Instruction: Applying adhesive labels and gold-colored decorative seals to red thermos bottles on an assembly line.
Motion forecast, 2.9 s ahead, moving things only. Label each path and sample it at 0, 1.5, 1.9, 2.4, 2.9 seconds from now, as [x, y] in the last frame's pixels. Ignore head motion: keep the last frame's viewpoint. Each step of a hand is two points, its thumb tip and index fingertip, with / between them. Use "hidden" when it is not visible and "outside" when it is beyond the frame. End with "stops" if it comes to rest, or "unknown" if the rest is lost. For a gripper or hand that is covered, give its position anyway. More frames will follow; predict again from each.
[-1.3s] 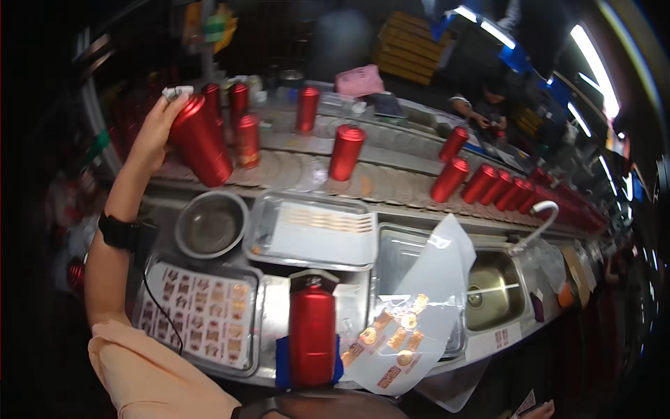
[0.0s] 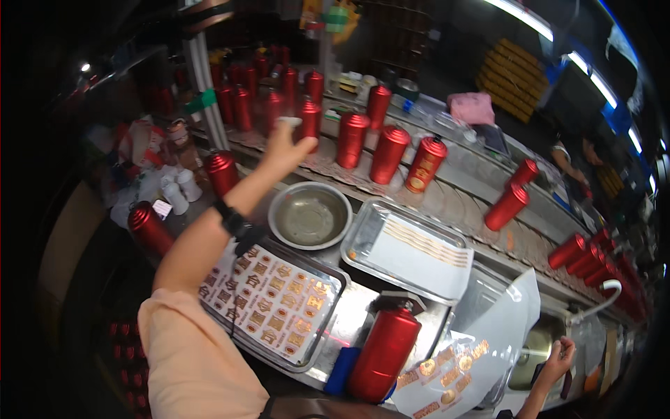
red thermos bottle: [352, 140] [319, 129] [259, 166] [267, 177] [259, 176]
left hand: [312, 139]/[297, 120] [320, 92]/[318, 86] [266, 133]/[259, 128] [276, 150]/[264, 144] [189, 131]/[179, 128]
right hand: [559, 344]/[563, 339] [534, 394]/[536, 393] [535, 387]/[538, 385] [536, 398]/[538, 397] [536, 388]/[538, 386]

